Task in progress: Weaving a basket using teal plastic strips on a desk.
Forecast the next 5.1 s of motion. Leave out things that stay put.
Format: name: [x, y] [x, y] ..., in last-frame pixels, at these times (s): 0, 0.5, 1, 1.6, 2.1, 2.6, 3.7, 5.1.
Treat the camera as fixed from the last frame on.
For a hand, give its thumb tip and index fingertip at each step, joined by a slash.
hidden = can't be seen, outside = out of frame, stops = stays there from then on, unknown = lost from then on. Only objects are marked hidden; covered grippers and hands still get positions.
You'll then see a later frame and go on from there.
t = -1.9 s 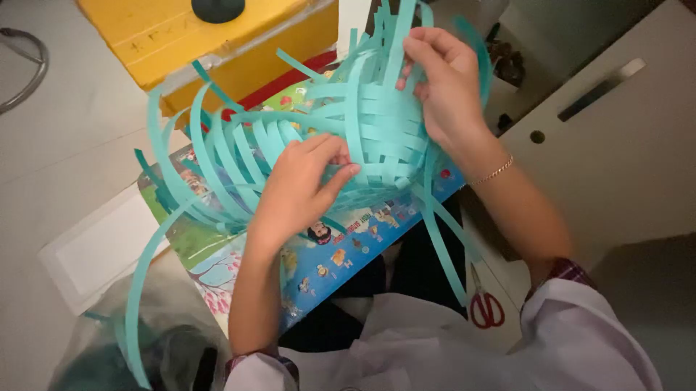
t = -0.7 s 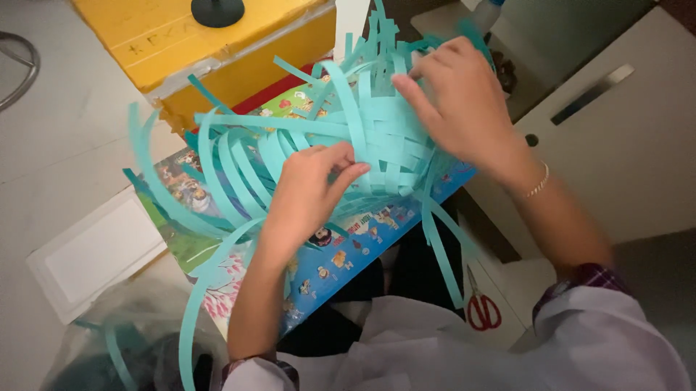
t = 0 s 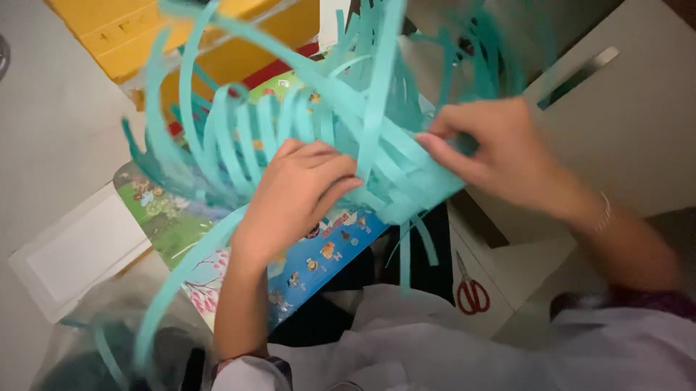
teal woven plastic strip basket: [353, 141] [386, 159] [396, 163] [401, 168] [395, 164] [394, 170] [410, 164] [406, 166]
left hand: [360, 179]/[343, 188] [404, 202]/[388, 202] [400, 195]/[394, 195] [385, 190]/[371, 203] [383, 180]/[381, 160] [377, 180]/[370, 184] [412, 167]/[418, 163] [389, 176]/[363, 168]
right hand: [419, 143]/[434, 150] [419, 196]/[477, 170] [421, 187]/[431, 191] [424, 192]/[423, 191] [440, 187]/[437, 182] [431, 191]/[423, 177] [431, 155]/[449, 146] [430, 179]/[483, 151]

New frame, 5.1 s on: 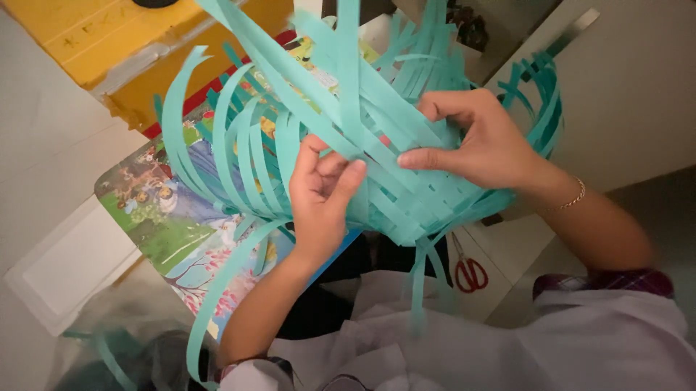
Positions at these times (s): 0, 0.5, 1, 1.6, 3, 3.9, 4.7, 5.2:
teal woven plastic strip basket: [375, 152] [365, 158] [368, 155] [366, 159] [371, 161] stops
left hand: [359, 164]/[332, 158] [345, 154]/[330, 176] [346, 153]/[320, 151] [365, 165]/[343, 173] [358, 171]/[345, 151] [359, 159]/[337, 118] [359, 169]/[344, 139] [325, 163]/[326, 128]
right hand: [400, 164]/[452, 131] [392, 184]/[429, 164] [389, 178]/[426, 163] [397, 176]/[400, 153] [393, 162]/[377, 140] [388, 154]/[396, 127] [402, 163]/[377, 156] [372, 163]/[373, 143]

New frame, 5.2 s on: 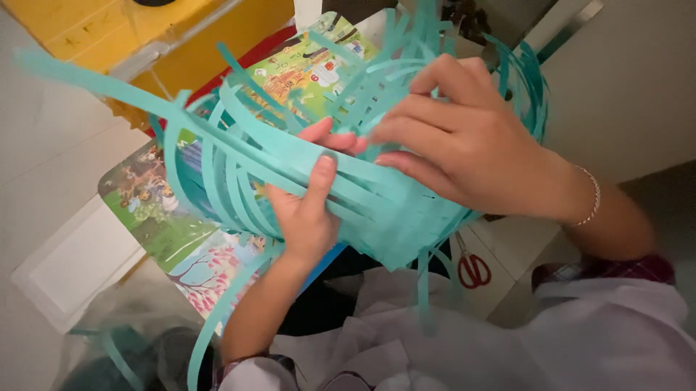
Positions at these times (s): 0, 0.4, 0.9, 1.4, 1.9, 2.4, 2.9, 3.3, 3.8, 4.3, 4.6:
teal woven plastic strip basket: [372, 163] [365, 164] [355, 168] [356, 156] [340, 197] [297, 175] [318, 154] [320, 124] [312, 117] [313, 118] [313, 123]
left hand: [326, 160]/[326, 125] [306, 164]/[317, 140] [300, 167]/[325, 152] [286, 144]/[325, 153] [235, 239]/[247, 229] [264, 251]/[276, 243] [322, 215]/[331, 206] [303, 149]/[297, 140] [293, 147]/[293, 144] [289, 148]/[291, 147] [292, 160]/[286, 161]
right hand: [373, 159]/[374, 140] [439, 168]/[429, 160] [400, 186]/[420, 186] [430, 162]/[443, 180] [470, 191]/[505, 152] [351, 82]/[355, 72] [347, 82]/[343, 71] [507, 140]/[516, 122] [339, 214]/[327, 192] [353, 223]/[336, 201] [359, 220]/[345, 209]

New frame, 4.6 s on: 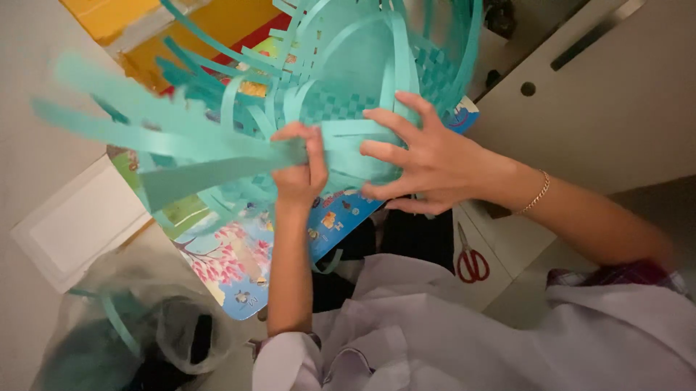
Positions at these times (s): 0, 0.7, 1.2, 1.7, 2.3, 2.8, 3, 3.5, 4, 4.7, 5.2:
teal woven plastic strip basket: [343, 98] [336, 118] [334, 114] [329, 124] [335, 116] [337, 123] [341, 122] [345, 120] [350, 119] [352, 124] [365, 123]
left hand: [316, 135]/[309, 136] [306, 177]/[284, 184] [281, 155]/[277, 155] [151, 246]/[116, 296] [388, 161]/[367, 169] [390, 191]/[348, 199] [380, 203]/[344, 195] [380, 203]/[359, 190] [396, 184]/[371, 186] [407, 191]/[383, 182] [417, 199]/[388, 202]
right hand: [381, 202]/[368, 189] [367, 144]/[429, 126] [357, 156]/[417, 130] [352, 132]/[412, 125] [334, 143]/[394, 130] [321, 154]/[381, 143] [326, 156]/[387, 144] [331, 150]/[394, 156] [371, 136]/[394, 163] [359, 153]/[406, 168] [377, 142]/[456, 136]

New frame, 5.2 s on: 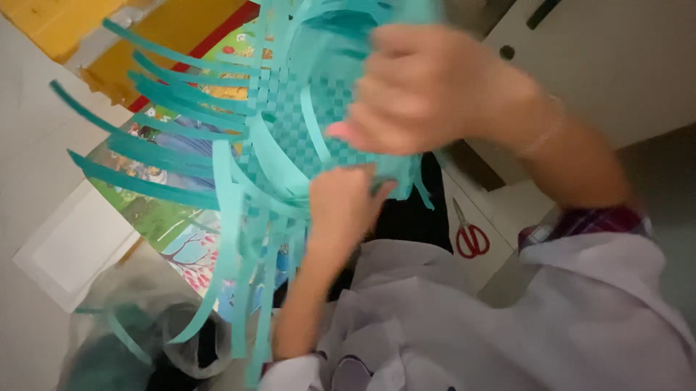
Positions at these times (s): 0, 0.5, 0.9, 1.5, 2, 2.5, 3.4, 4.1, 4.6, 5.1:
teal woven plastic strip basket: [321, 114] [344, 122] [355, 114] [339, 111] [329, 120] [328, 118] [340, 128] [345, 148] stops
left hand: [393, 185]/[364, 192] [411, 195]/[417, 202] [417, 192]/[400, 200] [385, 183]/[326, 196] [371, 182]/[313, 186] [376, 182]/[331, 184] [386, 237]/[378, 229] [384, 252]/[393, 255] [413, 260]/[410, 239] [410, 236]/[411, 235]
right hand: [326, 135]/[407, 119] [424, 159]/[509, 107] [457, 179]/[462, 122] [390, 156]/[388, 107] [396, 111]/[388, 74] [363, 141]/[355, 126] [395, 259]/[385, 242] [435, 292]/[430, 297] [460, 281]/[452, 282] [457, 272]/[448, 278]

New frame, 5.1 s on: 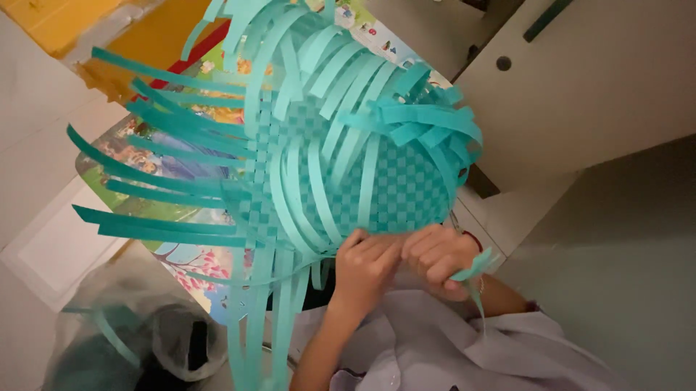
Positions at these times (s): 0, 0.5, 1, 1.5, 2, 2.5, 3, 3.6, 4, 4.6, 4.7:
teal woven plastic strip basket: [343, 157] [330, 142] [326, 133] [320, 117] [308, 84] [301, 83] [300, 75] [311, 89] [301, 89] [313, 94] [315, 98]
left hand: [401, 245]/[401, 244] [360, 278]/[363, 273] [386, 278]/[383, 282] [329, 195]/[328, 197] [292, 180]/[290, 169] [253, 132]/[235, 142] [260, 103]/[243, 75] [333, 152]/[312, 150] [331, 151]/[303, 149] [283, 155]/[303, 91] [305, 145]/[318, 81]
right hand: [445, 282]/[436, 288] [416, 200]/[412, 217] [397, 50]/[379, 77] [423, 2]/[403, 22] outside outside outside outside [334, 132]/[318, 114] [339, 162]/[345, 150] [341, 166]/[352, 154]

